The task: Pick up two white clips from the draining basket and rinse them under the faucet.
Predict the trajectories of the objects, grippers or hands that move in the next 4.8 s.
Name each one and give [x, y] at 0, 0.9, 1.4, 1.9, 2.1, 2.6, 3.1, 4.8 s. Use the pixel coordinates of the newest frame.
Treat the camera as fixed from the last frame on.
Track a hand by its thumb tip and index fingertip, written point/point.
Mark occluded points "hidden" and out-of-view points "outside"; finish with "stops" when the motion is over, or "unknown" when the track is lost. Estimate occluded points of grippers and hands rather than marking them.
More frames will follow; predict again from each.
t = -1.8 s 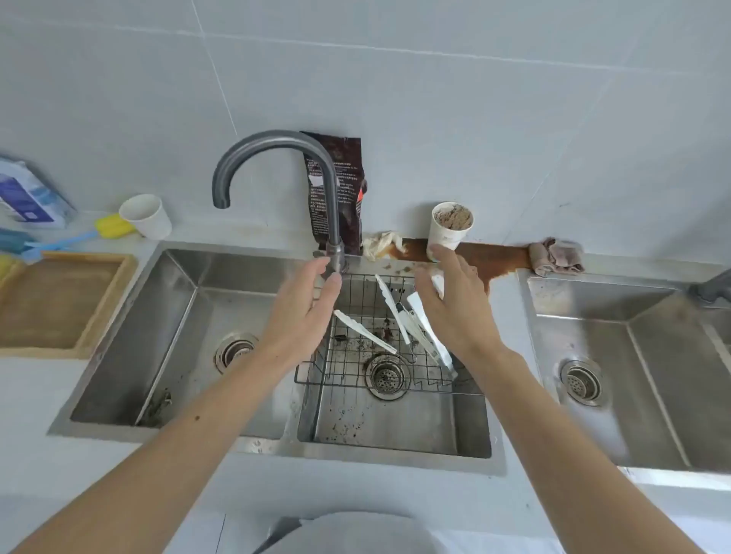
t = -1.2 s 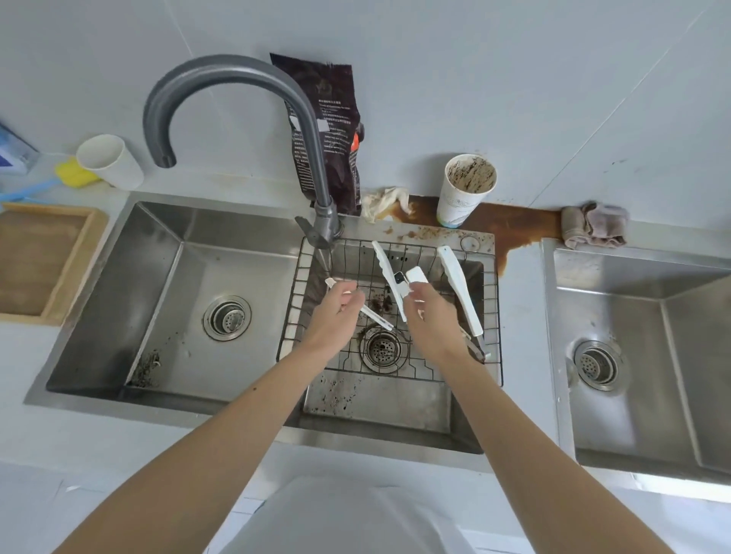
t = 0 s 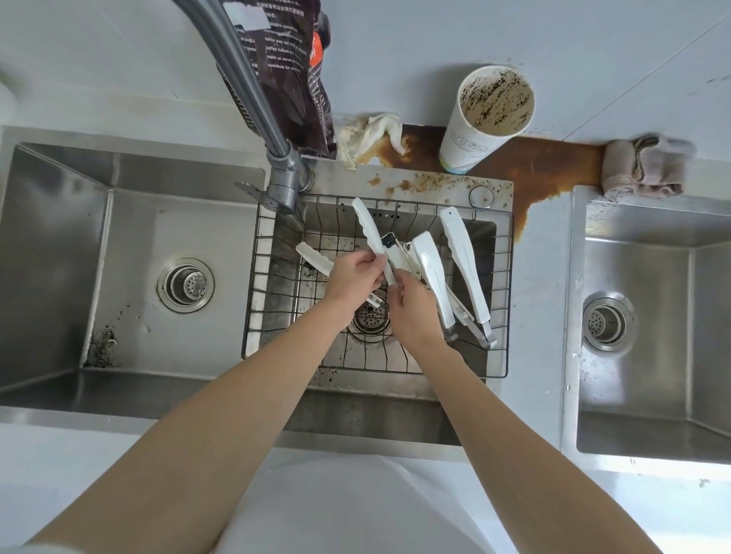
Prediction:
white plastic tongs: [365, 254] [354, 252] [338, 287] [311, 313] [273, 315] [181, 296] [158, 283] [187, 252]
gray faucet handle: [267, 200] [267, 200] [267, 200] [267, 200] [267, 200] [267, 200] [267, 200] [245, 191]
left hand: [384, 259]/[391, 260] [359, 274]/[367, 271] [342, 303]/[352, 298] [275, 337]/[272, 323] [254, 336]/[264, 328] [154, 301]/[178, 292] [139, 287]/[155, 265] [152, 255]/[162, 237]
right hand: [397, 288]/[392, 276] [372, 304]/[370, 294] [366, 340]/[362, 346] [342, 374]/[337, 373] [307, 379]/[302, 378] [182, 367]/[189, 365] [141, 351]/[157, 349] [250, 182]/[268, 183]

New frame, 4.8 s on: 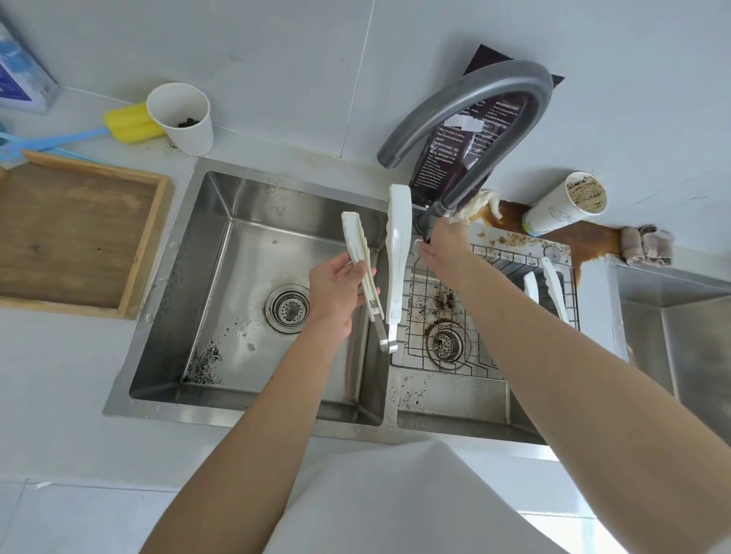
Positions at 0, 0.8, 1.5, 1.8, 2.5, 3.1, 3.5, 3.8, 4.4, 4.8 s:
white plastic tongs: [380, 268] [381, 262] [382, 264] [383, 262] [393, 245] [421, 212] [416, 217] [412, 228] stops
gray faucet handle: [426, 228] [428, 228] [428, 228] [429, 227] [439, 238] stops
left hand: [364, 267]/[361, 255] [364, 261]/[363, 248] [366, 263]/[364, 248] [366, 260]/[365, 248] [374, 253]/[377, 245] [386, 191]/[396, 200] [371, 174]/[382, 181] [376, 187]/[383, 187] [369, 177]/[380, 175] [370, 188]/[375, 193]
right hand: [439, 222]/[435, 225] [436, 245]/[438, 224] [425, 246]/[426, 223] [438, 229]/[437, 232] [385, 281]/[382, 288] [406, 245]/[406, 262] [401, 253]/[398, 270] [396, 263]/[392, 278] [400, 255]/[393, 271] [393, 258]/[390, 274]

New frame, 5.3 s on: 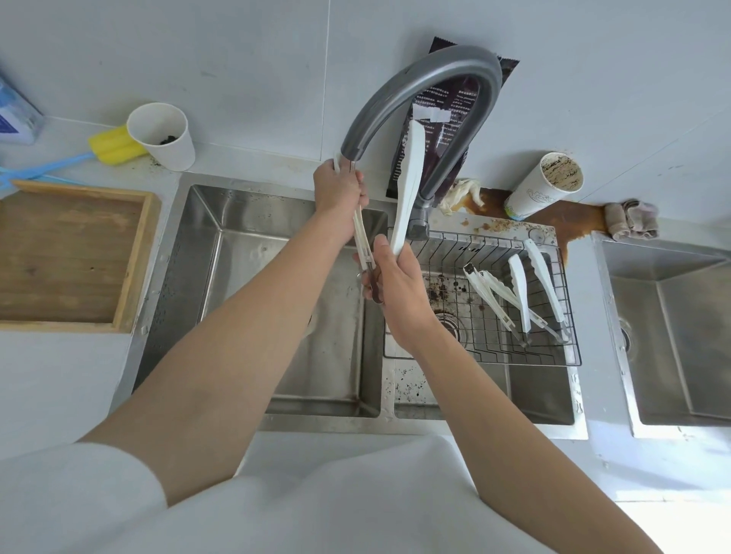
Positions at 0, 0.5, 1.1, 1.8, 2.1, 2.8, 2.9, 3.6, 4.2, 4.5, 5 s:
white plastic tongs: [386, 211] [393, 233] [382, 238] [384, 239] [393, 230] [374, 207] [362, 208] [389, 201] [382, 204] [389, 219] [396, 242]
left hand: [349, 163]/[361, 170] [335, 152]/[359, 163] [353, 182]/[360, 186] [356, 173]/[365, 183] [358, 166]/[368, 185] [344, 185]/[350, 198] [340, 188]/[348, 203] [361, 215]/[364, 218] [345, 175]/[348, 174] [346, 183]/[353, 170] [354, 165]/[356, 188]
right hand: [380, 236]/[375, 255] [400, 237]/[391, 257] [393, 247]/[383, 261] [392, 248]/[376, 263] [395, 240]/[382, 259] [357, 246]/[367, 269] [349, 251]/[362, 271] [385, 229]/[391, 254] [369, 246]/[379, 271] [384, 249]/[386, 270] [414, 258]/[402, 274]

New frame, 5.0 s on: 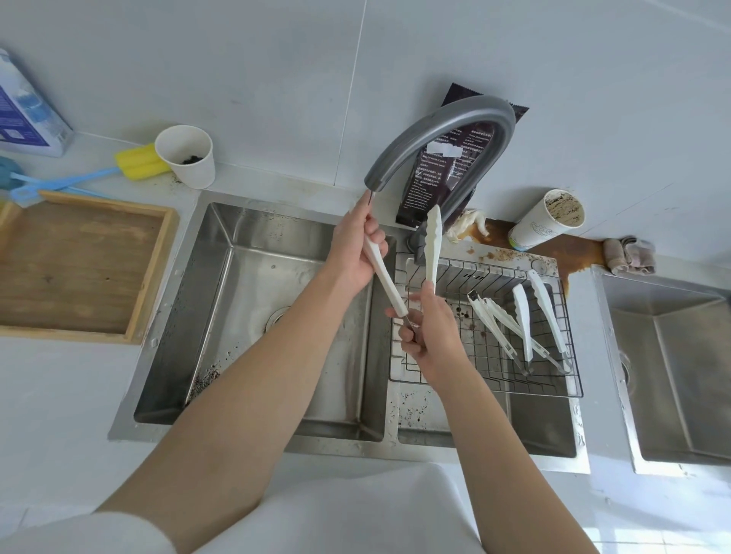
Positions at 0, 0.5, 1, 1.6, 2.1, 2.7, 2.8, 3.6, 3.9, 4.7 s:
white plastic tongs: [409, 267] [394, 253] [399, 258] [391, 249] [404, 242] [395, 253] [396, 256] [393, 247] [397, 253] [401, 252]
left hand: [372, 193]/[373, 215] [366, 195]/[389, 201] [365, 239]/[343, 231] [357, 222]/[363, 220] [377, 209]/[385, 215] [364, 193]/[368, 197] [365, 193]/[370, 195] [360, 213]/[365, 221] [363, 195]/[368, 200] [355, 192]/[364, 195]
right hand: [425, 284]/[412, 299] [398, 287]/[397, 311] [406, 282]/[385, 296] [386, 281]/[371, 300] [399, 279]/[382, 290] [391, 293]/[372, 298] [393, 294]/[373, 296] [387, 292]/[367, 299] [389, 288]/[369, 294] [393, 289]/[374, 297]

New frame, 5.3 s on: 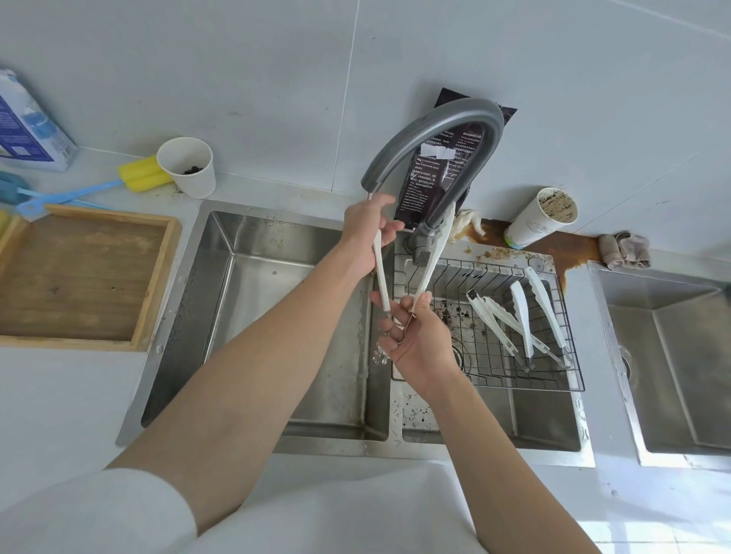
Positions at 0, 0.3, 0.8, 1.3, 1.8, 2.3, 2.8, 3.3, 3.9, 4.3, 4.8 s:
white plastic tongs: [407, 267] [405, 265] [396, 262] [411, 259] [399, 262] [398, 286] [382, 309] [369, 314] [348, 344] [340, 359] [339, 366]
left hand: [395, 204]/[390, 207] [379, 181]/[384, 199] [347, 199]/[371, 203] [372, 212]/[369, 207] [374, 242]/[374, 240] [382, 285]/[385, 282] [356, 302]/[359, 291] [343, 312]/[345, 302] [322, 348]/[329, 332] [317, 374]/[329, 353] [324, 382]/[332, 363]
right hand: [423, 291]/[404, 306] [424, 289]/[400, 296] [416, 292]/[396, 291] [417, 289]/[405, 282] [404, 296]/[401, 292] [410, 318]/[409, 306] [393, 337]/[402, 319] [388, 332]/[386, 332] [361, 370]/[363, 351] [350, 383]/[357, 373] [346, 379]/[353, 371]

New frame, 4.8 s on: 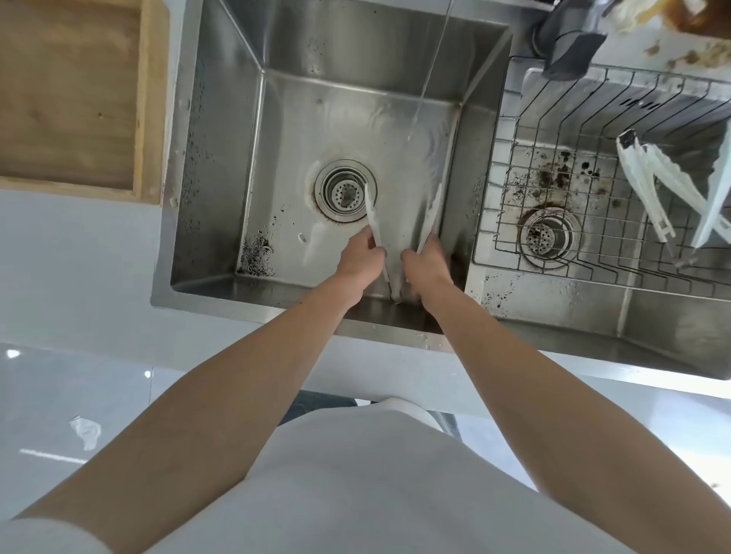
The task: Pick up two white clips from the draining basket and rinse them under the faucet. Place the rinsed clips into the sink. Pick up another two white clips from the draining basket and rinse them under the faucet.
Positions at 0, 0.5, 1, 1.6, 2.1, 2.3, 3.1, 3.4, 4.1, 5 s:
white plastic tongs with a dark-stained tip: [680, 194] [680, 194] [680, 194] [680, 194] [680, 194] [680, 194] [695, 173] [690, 174] [682, 169] [552, 163]
left hand: [380, 255]/[391, 232] [381, 254]/[396, 235] [389, 243]/[389, 234] [446, 206]/[452, 198] [614, 202]/[594, 188] [659, 204]/[625, 192] [723, 197]/[707, 197] [716, 194]/[708, 197] [715, 179]/[726, 186] [470, 182]/[455, 174]
right hand: [408, 254]/[418, 244] [408, 257]/[416, 245] [419, 259]/[416, 251] [507, 246]/[504, 225] [690, 222]/[682, 201] outside [722, 225]/[722, 199] [718, 222]/[721, 190] [696, 231]/[684, 218] [580, 235]/[575, 237]

